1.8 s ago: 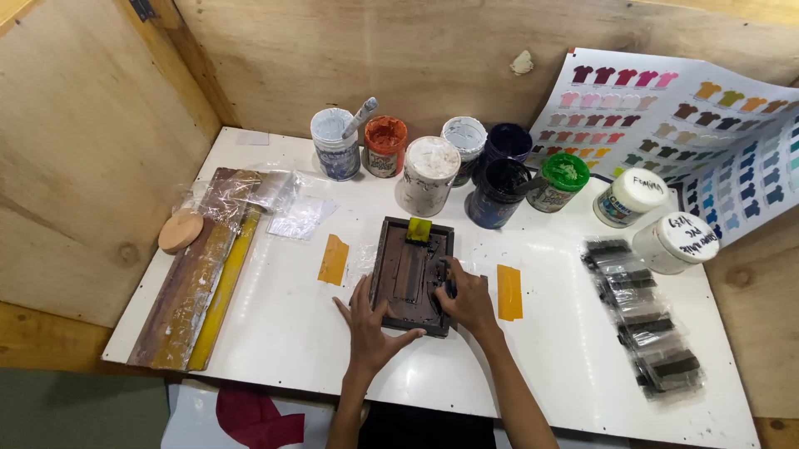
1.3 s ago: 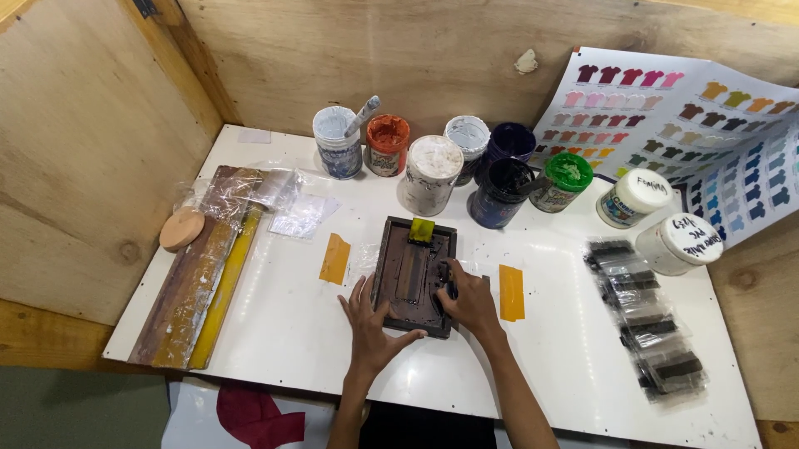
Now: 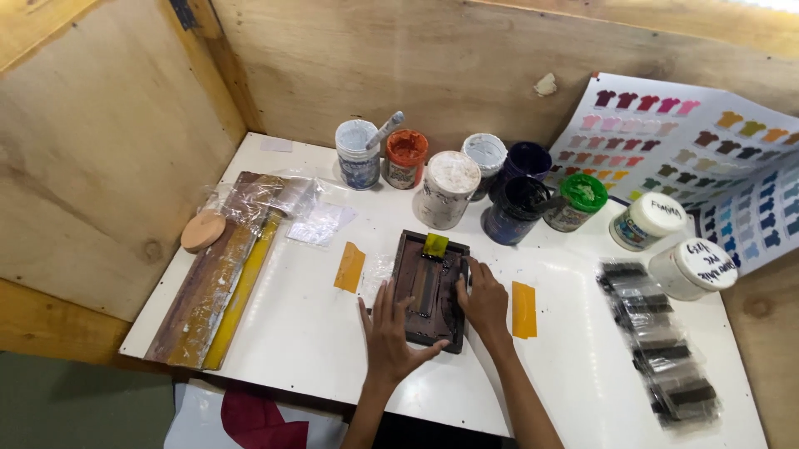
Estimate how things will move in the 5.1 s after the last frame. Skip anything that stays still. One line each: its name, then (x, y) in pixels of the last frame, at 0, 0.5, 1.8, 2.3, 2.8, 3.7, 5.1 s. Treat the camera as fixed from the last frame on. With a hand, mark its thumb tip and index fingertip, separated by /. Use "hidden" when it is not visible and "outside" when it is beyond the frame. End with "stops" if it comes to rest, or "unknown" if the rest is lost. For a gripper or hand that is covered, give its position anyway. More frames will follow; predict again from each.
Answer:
small yellow squeegee: (436, 246) (434, 245) (436, 246) (434, 250) (430, 265) (422, 301) (423, 301)
left hand: (448, 340)/(413, 300) (451, 342)/(404, 282) (451, 342)/(395, 282) (450, 342)/(395, 283) (450, 341)/(396, 282) (446, 346)/(400, 284) (440, 346)/(404, 284)
right hand: (460, 277)/(468, 258) (439, 249)/(442, 234) (444, 250)/(444, 240) (443, 253)/(443, 250) (446, 277)/(436, 267) (436, 319)/(426, 296) (433, 310)/(429, 302)

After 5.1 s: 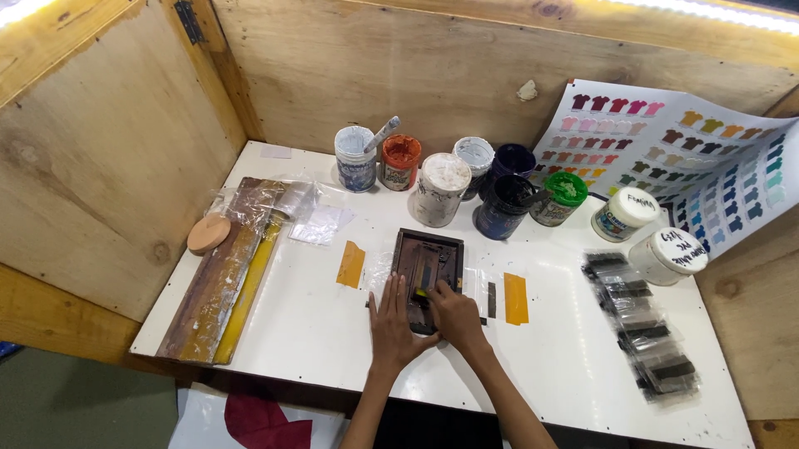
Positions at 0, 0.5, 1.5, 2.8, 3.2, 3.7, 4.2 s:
small yellow squeegee: (422, 293) (424, 292) (429, 288) (426, 299) (425, 298) (423, 291) (425, 271)
right hand: (432, 301)/(427, 295) (433, 299)/(427, 292) (435, 289)/(434, 280) (430, 299)/(429, 294) (427, 304)/(428, 294) (428, 293)/(428, 286) (432, 274)/(431, 266)

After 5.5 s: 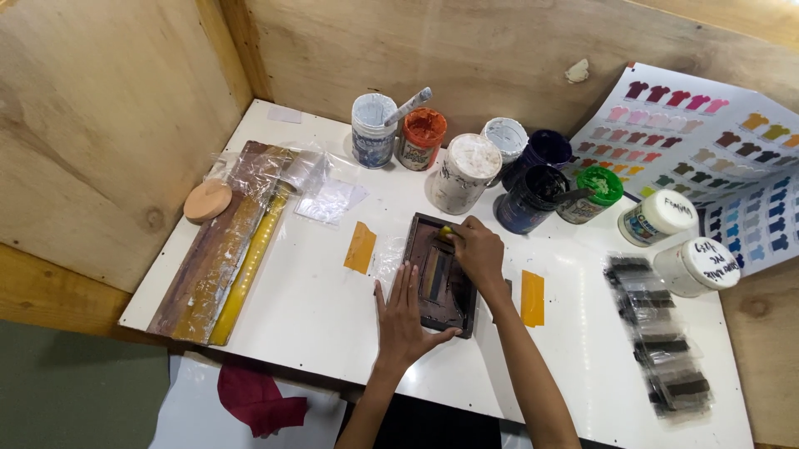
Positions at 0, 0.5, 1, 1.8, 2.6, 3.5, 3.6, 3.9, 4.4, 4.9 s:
small yellow squeegee: (447, 233) (438, 242) (433, 277) (431, 294) (440, 246) (453, 224) (452, 225) (446, 231) (466, 233) (466, 233)
left hand: (461, 329)/(418, 267) (462, 330)/(418, 266) (455, 331)/(416, 267) (456, 331)/(416, 268) (461, 327)/(417, 266) (462, 329)/(410, 266) (462, 328)/(410, 266) (462, 328)/(414, 265) (463, 338)/(412, 291) (457, 335)/(417, 309)
right hand: (449, 235)/(452, 228) (447, 251)/(443, 247) (443, 286)/(436, 282) (443, 291)/(439, 285) (452, 255)/(451, 249) (460, 222)/(460, 215) (457, 224)/(457, 218) (451, 230)/(452, 224) (513, 247)/(521, 235) (534, 277)/(545, 273)

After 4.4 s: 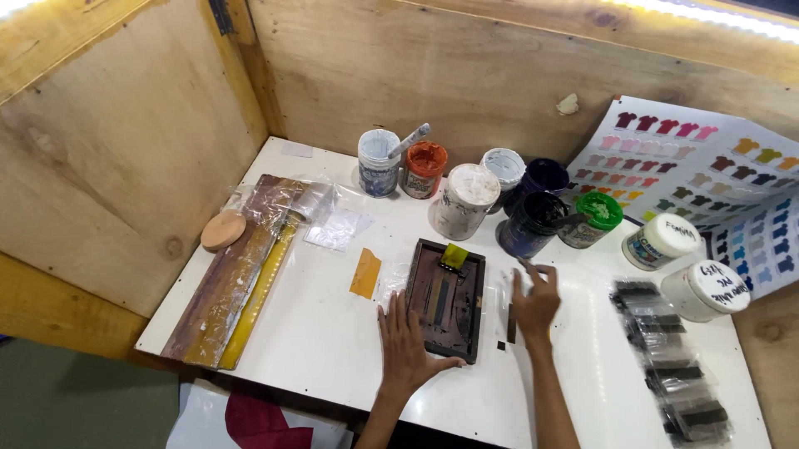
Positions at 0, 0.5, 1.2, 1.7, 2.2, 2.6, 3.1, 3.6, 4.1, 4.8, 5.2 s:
small dark screen-printing frame: (443, 299) (443, 298) (444, 300) (443, 298) (441, 296) (427, 289) (378, 282) (378, 283) (379, 284) (414, 291) (424, 293)
clear plastic film with black printed bars: (494, 314) (494, 314) (499, 317) (496, 316) (494, 316) (483, 313) (470, 309) (475, 309) (486, 310) (496, 312) (495, 312)
left hand: (468, 362)/(417, 315) (462, 359)/(422, 333) (460, 356)/(423, 339) (457, 354)/(421, 340) (455, 351)/(419, 340) (444, 343)/(408, 336) (396, 338)/(361, 333) (398, 338)/(362, 334) (399, 338)/(362, 334) (432, 351)/(395, 336) (443, 351)/(404, 334)
right hand: (517, 271)/(524, 259) (540, 300)/(551, 297) (529, 304)/(545, 297) (530, 303)/(542, 296) (531, 304)/(541, 296) (530, 304)/(544, 297) (533, 303)/(541, 301) (539, 296)/(540, 301) (549, 300)/(553, 299) (564, 296)/(567, 298) (567, 294)/(559, 300)

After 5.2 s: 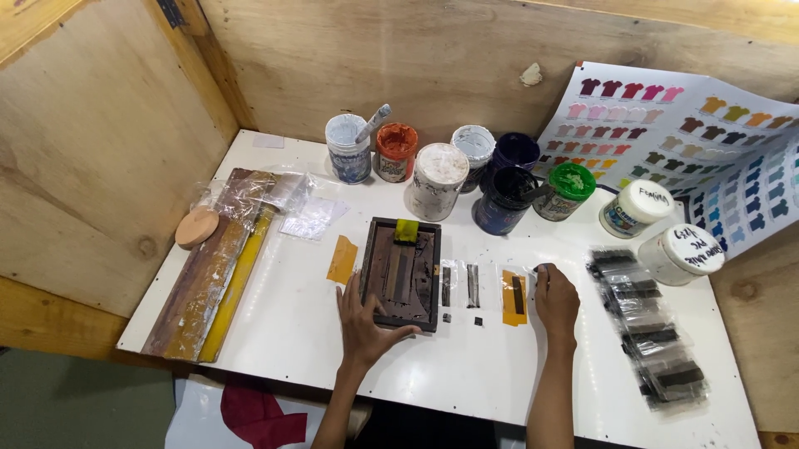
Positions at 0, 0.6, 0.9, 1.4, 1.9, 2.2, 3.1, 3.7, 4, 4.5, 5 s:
small yellow squeegee: (406, 231) (406, 231) (406, 231) (406, 231) (406, 231) (399, 239) (386, 244) (385, 235) (385, 230) (388, 230) (383, 257)
right hand: (544, 267)/(538, 273) (544, 269)/(538, 279) (541, 270)/(538, 279) (542, 269)/(538, 280) (447, 252)/(448, 242) (420, 234)/(416, 219) (415, 246)/(409, 238) (411, 237)/(410, 231) (412, 233)/(412, 230) (414, 236)/(413, 235) (423, 267)/(409, 257)

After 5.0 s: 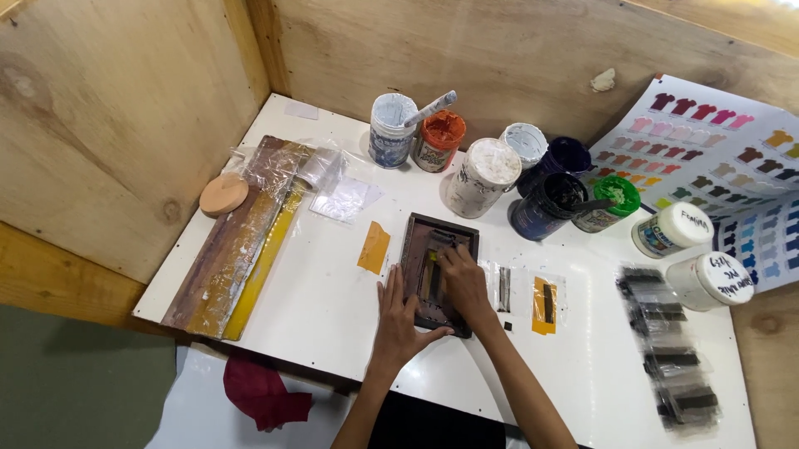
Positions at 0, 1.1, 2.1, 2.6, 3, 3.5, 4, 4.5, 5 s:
small yellow squeegee: (434, 257) (437, 285) (431, 296) (434, 282) (436, 264) (439, 249) (444, 242) (431, 297) (433, 276)
left hand: (454, 329)/(420, 310) (451, 329)/(411, 278) (450, 325)/(412, 271) stops
right hand: (453, 266)/(440, 253) (448, 288)/(444, 281) (442, 300)/(441, 294) (442, 288)/(441, 280) (443, 270)/(444, 263) (447, 253)/(446, 245) (444, 245)/(447, 233) (440, 300)/(436, 289) (443, 280)/(441, 274)

